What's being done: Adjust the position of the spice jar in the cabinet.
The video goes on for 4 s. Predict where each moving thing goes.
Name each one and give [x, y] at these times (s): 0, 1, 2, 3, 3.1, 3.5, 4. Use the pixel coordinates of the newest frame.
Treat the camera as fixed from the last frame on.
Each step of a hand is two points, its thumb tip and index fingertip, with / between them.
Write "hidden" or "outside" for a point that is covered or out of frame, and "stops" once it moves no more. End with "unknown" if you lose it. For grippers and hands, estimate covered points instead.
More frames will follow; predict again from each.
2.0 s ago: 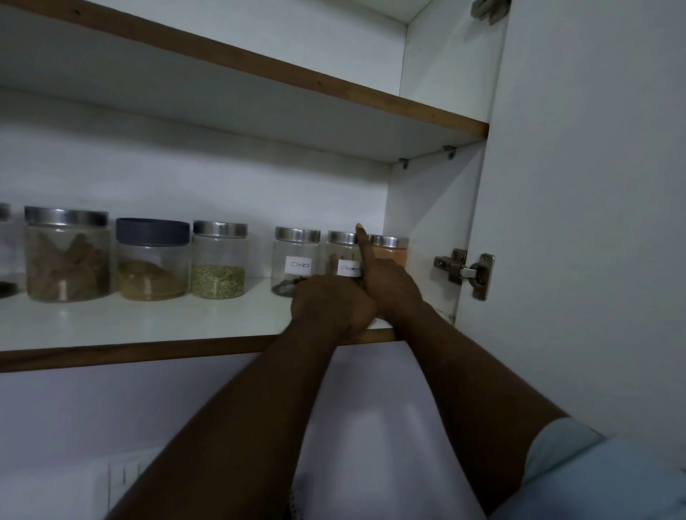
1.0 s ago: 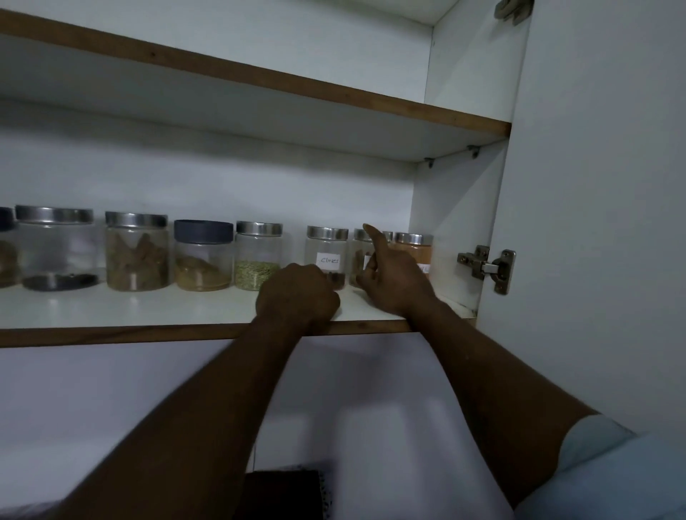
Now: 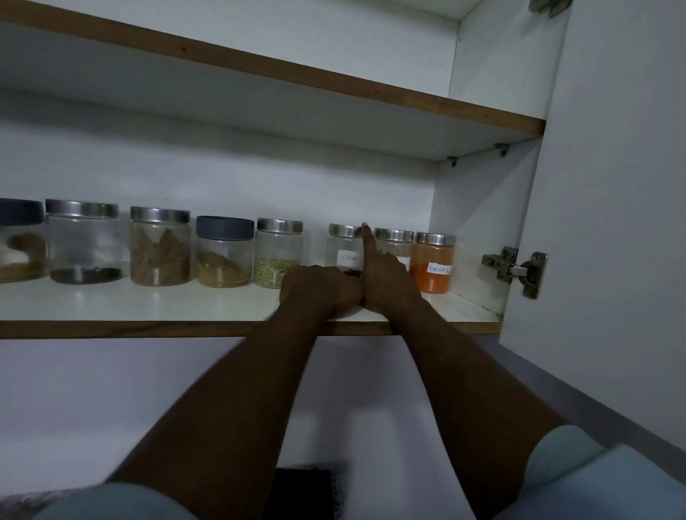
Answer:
steel-lid jar of green fennel: [278, 253] [277, 253] [289, 254] [297, 253] stops
left hand: [364, 285]/[339, 284] [277, 278]/[259, 267] [286, 269]/[256, 241] [297, 276]/[281, 270] [296, 277]/[280, 270] [295, 286]/[281, 264] [301, 280]/[280, 255]
right hand: [343, 280]/[367, 221] [274, 283]/[309, 228] [283, 274]/[316, 241] [300, 276]/[324, 253] [299, 276]/[322, 254] [297, 275]/[322, 253] [288, 266]/[320, 253]

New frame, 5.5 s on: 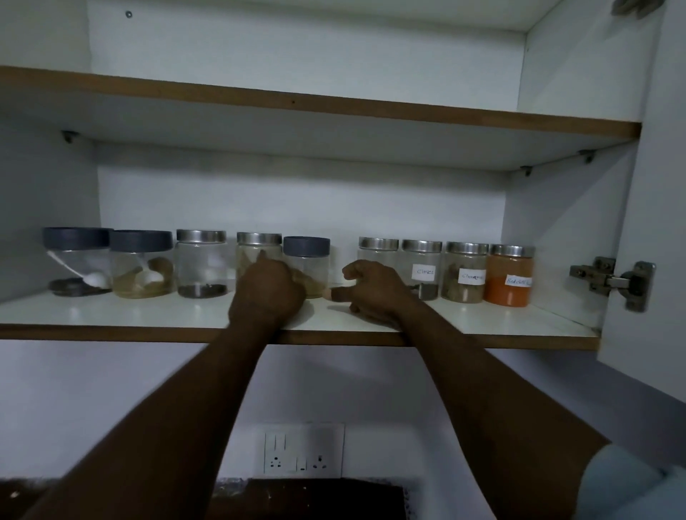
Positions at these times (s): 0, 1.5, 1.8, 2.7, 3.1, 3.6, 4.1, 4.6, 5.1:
grey-lid jar of coriander powder: [305, 267] [313, 270] [316, 271] [322, 271] stops
left hand: [295, 282]/[289, 288] [319, 275]/[279, 262] [323, 289]/[286, 262] [323, 281]/[305, 269] [322, 293]/[306, 275] [324, 295]/[310, 282] [327, 290]/[312, 278] [309, 290]/[299, 291] [250, 285]/[232, 288]
right hand: [323, 295]/[343, 269] [316, 280]/[344, 239] [312, 285]/[338, 248] [318, 289]/[345, 260] [321, 290]/[348, 265] [318, 288]/[343, 265] [320, 287]/[343, 265] [328, 286]/[353, 259] [313, 295]/[319, 295]

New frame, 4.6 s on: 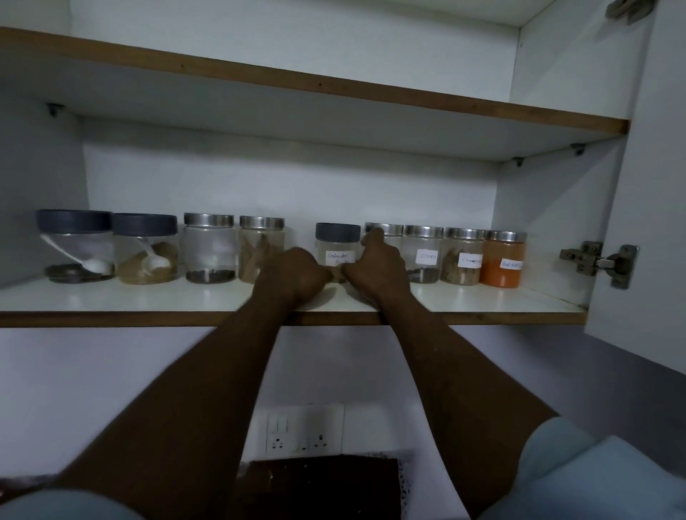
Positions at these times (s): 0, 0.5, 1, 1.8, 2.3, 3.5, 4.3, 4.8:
steel-lid jar of cinnamon bark: [260, 250] [260, 250] [260, 250] [262, 249] [267, 251] [283, 252] stops
left hand: [325, 273]/[313, 275] [267, 269]/[247, 273] [267, 273]/[252, 274] [267, 259]/[242, 257] [265, 239]/[235, 246] [275, 264]/[259, 259] [281, 275]/[267, 265] [285, 274]/[265, 253]
right hand: [342, 270]/[364, 244] [327, 279]/[331, 279] [325, 279]/[326, 278] [270, 283]/[288, 253] [272, 278]/[301, 235] [274, 269]/[304, 245] [278, 267]/[300, 248] [277, 266]/[299, 249]

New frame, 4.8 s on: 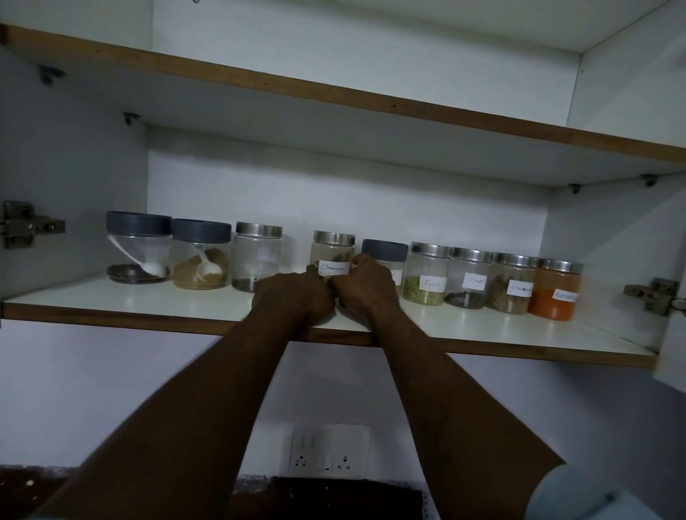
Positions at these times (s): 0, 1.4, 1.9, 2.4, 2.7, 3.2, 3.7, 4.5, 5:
steel-lid jar of black pepper: [256, 257] [256, 257] [256, 257] [260, 259] [264, 260] [266, 261] [272, 262] [280, 260] [278, 259]
left hand: [332, 289]/[311, 266] [260, 279]/[245, 285] [240, 273]/[229, 272] [263, 284]/[232, 261] [263, 279]/[231, 262] [268, 285]/[238, 265] [255, 279]/[242, 257] [264, 287]/[255, 272] [270, 283]/[257, 261]
right hand: [326, 281]/[346, 265] [306, 288]/[317, 286] [245, 290]/[294, 243] [252, 286]/[289, 252] [243, 275]/[288, 248] [256, 280]/[290, 262] [259, 277]/[296, 262] [271, 285]/[304, 261] [267, 285]/[293, 268]

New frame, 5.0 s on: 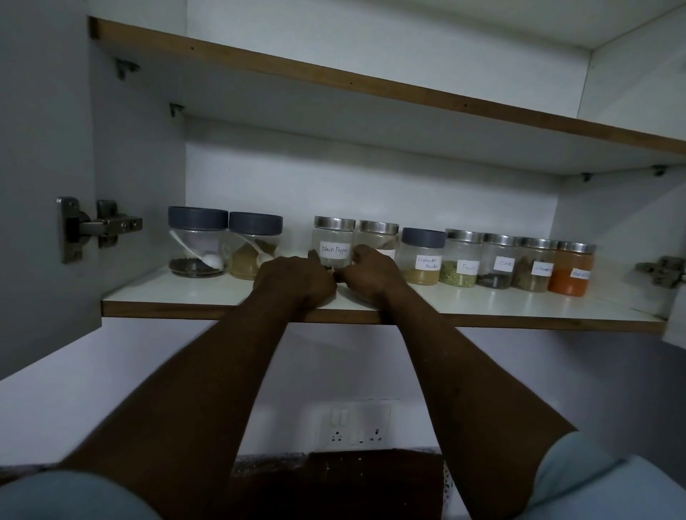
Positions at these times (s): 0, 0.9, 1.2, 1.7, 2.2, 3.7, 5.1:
grey-lid jar of garam masala: [254, 246] [254, 246] [254, 246] [254, 246] [259, 246] [266, 246] [277, 245]
left hand: [333, 272]/[312, 252] [334, 276]/[313, 247] [330, 273]/[308, 261] [237, 272]/[224, 270] [264, 273]/[231, 259] [254, 269]/[244, 261] [278, 274]/[254, 253]
right hand: [329, 274]/[346, 257] [329, 274]/[344, 257] [328, 272]/[353, 251] [301, 286]/[301, 268] [262, 269]/[300, 233] [278, 267]/[292, 241] [272, 270]/[296, 243]

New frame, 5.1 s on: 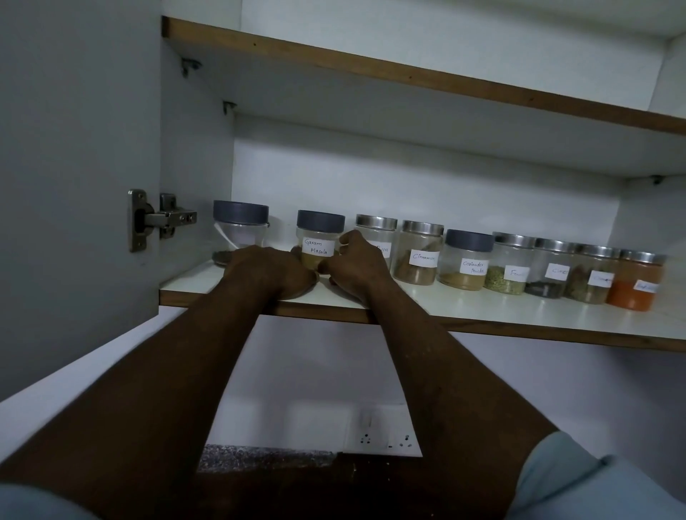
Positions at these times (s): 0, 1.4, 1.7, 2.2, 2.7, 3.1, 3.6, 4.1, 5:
grey-lid black pepper jar with spoon: [239, 234] [243, 237] [241, 238] [250, 239] stops
left hand: [321, 272]/[296, 250] [243, 272]/[224, 247] [255, 268]/[214, 233] [269, 256]/[217, 230] [264, 256]/[223, 233] [251, 254]/[220, 237] [250, 248]/[237, 247] [252, 265]/[236, 255] [258, 258]/[234, 253]
right hand: [315, 267]/[338, 242] [245, 268]/[275, 214] [260, 257]/[277, 218] [258, 249]/[287, 216] [247, 250]/[276, 221] [252, 258]/[276, 227] [249, 255]/[275, 226] [245, 261]/[278, 217] [249, 256]/[276, 226]

